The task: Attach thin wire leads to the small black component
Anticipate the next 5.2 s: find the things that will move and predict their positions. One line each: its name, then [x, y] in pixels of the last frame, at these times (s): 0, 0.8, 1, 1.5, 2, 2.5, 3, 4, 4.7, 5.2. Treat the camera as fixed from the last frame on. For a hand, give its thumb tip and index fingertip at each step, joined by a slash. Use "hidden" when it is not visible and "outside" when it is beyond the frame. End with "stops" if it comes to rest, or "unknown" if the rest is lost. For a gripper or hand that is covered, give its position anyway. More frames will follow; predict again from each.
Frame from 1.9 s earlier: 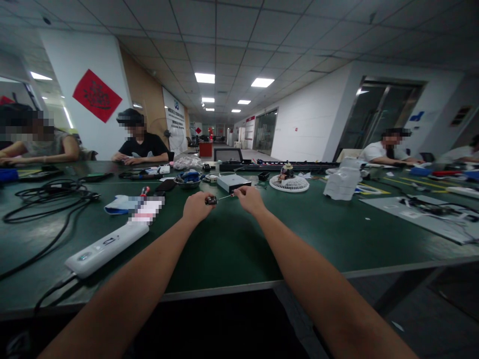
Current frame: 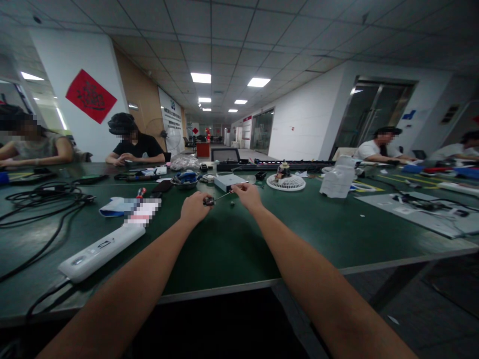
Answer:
small black component: [208, 201] [209, 202] [210, 203] [214, 203] [215, 203] [218, 205] [210, 201] [211, 203] stops
thin red-handled screwdriver: [231, 191] [233, 201] [232, 198] [230, 198] [230, 197] [229, 198] [237, 184] [231, 192] [231, 194] [237, 186]
tiny metal part: [233, 203] [229, 206] [229, 205] [221, 203] [222, 203] [223, 204] hidden hidden hidden [220, 214]
left hand: [211, 206]/[211, 199] [212, 207]/[211, 200] [212, 207]/[211, 200] [219, 210]/[220, 202] [219, 209]/[221, 201] [218, 210]/[223, 204] [213, 205]/[212, 197] [214, 208]/[214, 200] stops
right hand: [233, 186]/[233, 189] [230, 206]/[226, 206] [230, 206]/[225, 200] [223, 204]/[220, 201] [224, 203]/[223, 201] [222, 207]/[223, 203] [233, 187]/[231, 181] [230, 187]/[230, 190] [230, 190]/[229, 192] [235, 187]/[231, 187]

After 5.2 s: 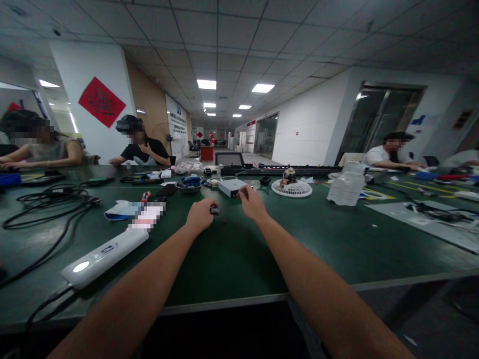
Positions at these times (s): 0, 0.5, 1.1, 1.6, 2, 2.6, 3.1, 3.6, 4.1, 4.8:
thin red-handled screwdriver: [242, 191] [233, 211] [234, 206] [235, 206] [248, 190] [236, 200] [235, 199] [235, 198] [235, 203] [234, 211]
tiny metal part: [224, 220] [225, 220] [225, 213] [226, 211] hidden hidden hidden hidden hidden [228, 221]
left hand: [211, 214]/[217, 208] [211, 216]/[215, 209] [222, 218]/[224, 212] [224, 217]/[225, 210] [220, 216]/[220, 207] [220, 214]/[218, 206] [218, 212]/[217, 204] [218, 213]/[219, 205] [215, 214]/[220, 209] [213, 214]/[217, 208]
right hand: [240, 193]/[236, 193] [225, 219]/[225, 218] [225, 213]/[227, 211] [227, 210]/[228, 209] [243, 186]/[240, 194] [236, 190]/[235, 198] [236, 191]/[234, 197] [235, 191]/[234, 197] [233, 195]/[232, 201] [228, 222]/[230, 219]

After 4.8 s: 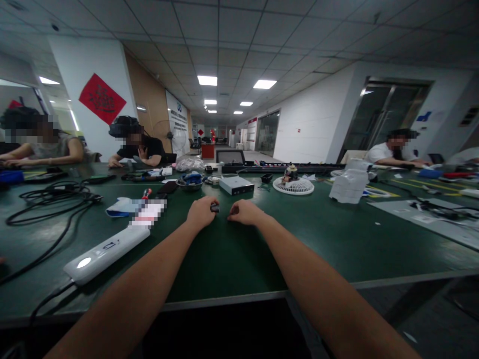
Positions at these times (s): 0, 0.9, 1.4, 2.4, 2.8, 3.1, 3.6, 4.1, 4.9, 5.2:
thin red-handled screwdriver: [235, 208] [238, 202] [236, 204] [238, 195] [237, 194] [237, 196] [244, 188] [237, 207] [236, 203] [237, 202]
tiny metal part: [229, 218] [229, 209] [228, 210] hidden hidden hidden hidden [231, 214] [227, 209] [228, 209]
left hand: [214, 211]/[218, 205] [224, 216]/[227, 207] [223, 215]/[229, 209] [220, 211]/[220, 203] [221, 210]/[220, 204] [220, 211]/[221, 204] [217, 210]/[224, 206] [215, 211]/[222, 206] [223, 216]/[225, 208] [224, 216]/[227, 208]
right hand: [229, 219]/[231, 216] [229, 210]/[231, 206] [228, 212]/[229, 210] [238, 188]/[237, 193] [237, 189]/[235, 193] [237, 189]/[236, 195] [242, 188]/[237, 189] [233, 215]/[231, 212] [230, 210]/[227, 209] [229, 211]/[230, 208]

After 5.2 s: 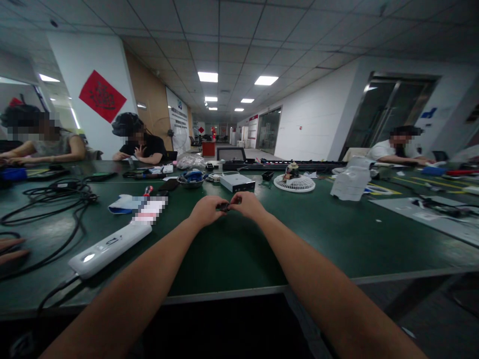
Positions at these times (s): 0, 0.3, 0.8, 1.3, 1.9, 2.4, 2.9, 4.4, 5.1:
thin red-handled screwdriver: [237, 199] [238, 200] [239, 200] [237, 198] [251, 183] hidden hidden [236, 197] [237, 196]
left hand: [225, 213]/[228, 205] [224, 212]/[230, 205] [224, 212]/[230, 204] [226, 210]/[231, 203] [220, 207]/[219, 200] [215, 210]/[216, 203] [217, 209]/[209, 205] [228, 210]/[226, 202] [225, 208]/[225, 202]
right hand: [229, 208]/[230, 205] [229, 208]/[229, 207] [228, 207]/[232, 207] [229, 204]/[231, 204] [248, 178]/[243, 181] [222, 213]/[222, 203] [230, 206]/[229, 208] [227, 200]/[229, 203] [231, 200]/[230, 202]

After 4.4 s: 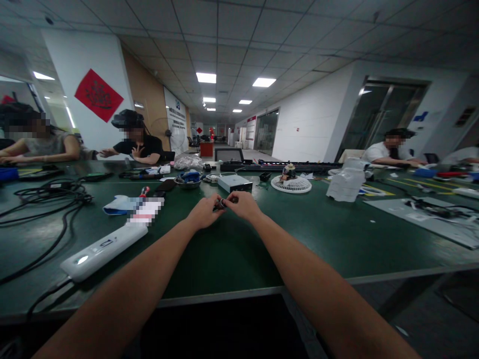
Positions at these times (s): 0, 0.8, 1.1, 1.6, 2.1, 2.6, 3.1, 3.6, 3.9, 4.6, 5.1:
thin red-handled screwdriver: [234, 198] [234, 197] [245, 187] [235, 192] [234, 192] [233, 193] [233, 194] [232, 201] [226, 209] [233, 201] [239, 190]
tiny metal part: hidden hidden hidden hidden hidden hidden hidden [220, 219] [219, 219] [225, 209] hidden
left hand: [225, 211]/[223, 203] [222, 209]/[222, 203] [220, 209]/[217, 202] [221, 211]/[219, 204] [220, 210]/[219, 206] [218, 209]/[214, 208] [214, 212]/[215, 209] [213, 211]/[211, 208] [215, 211]/[210, 206] [223, 216]/[222, 208] [223, 210]/[220, 202]
right hand: [224, 201]/[226, 204] [228, 201]/[227, 203] [240, 183]/[237, 187] [236, 183]/[234, 191] [235, 182]/[233, 192] [232, 183]/[232, 193] [232, 185]/[232, 194] [225, 204]/[224, 205] [220, 218]/[219, 216] [224, 209]/[226, 206] [234, 190]/[232, 192]

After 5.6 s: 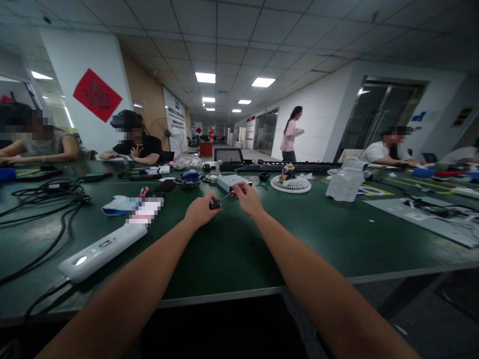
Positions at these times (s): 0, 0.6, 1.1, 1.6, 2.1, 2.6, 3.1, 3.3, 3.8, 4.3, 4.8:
thin red-handled screwdriver: [234, 191] [236, 192] [236, 191] [234, 193] [234, 191] [235, 191] [243, 188] [235, 201] stops
right hand: [233, 186]/[232, 190] [237, 184]/[235, 190] [236, 183]/[235, 190] [234, 186]/[233, 191] [235, 186]/[234, 191] [235, 185]/[234, 191] [237, 187]/[235, 191] [230, 206]/[233, 206] [226, 213]/[233, 212] [226, 209]/[226, 207] [226, 205]/[226, 206]

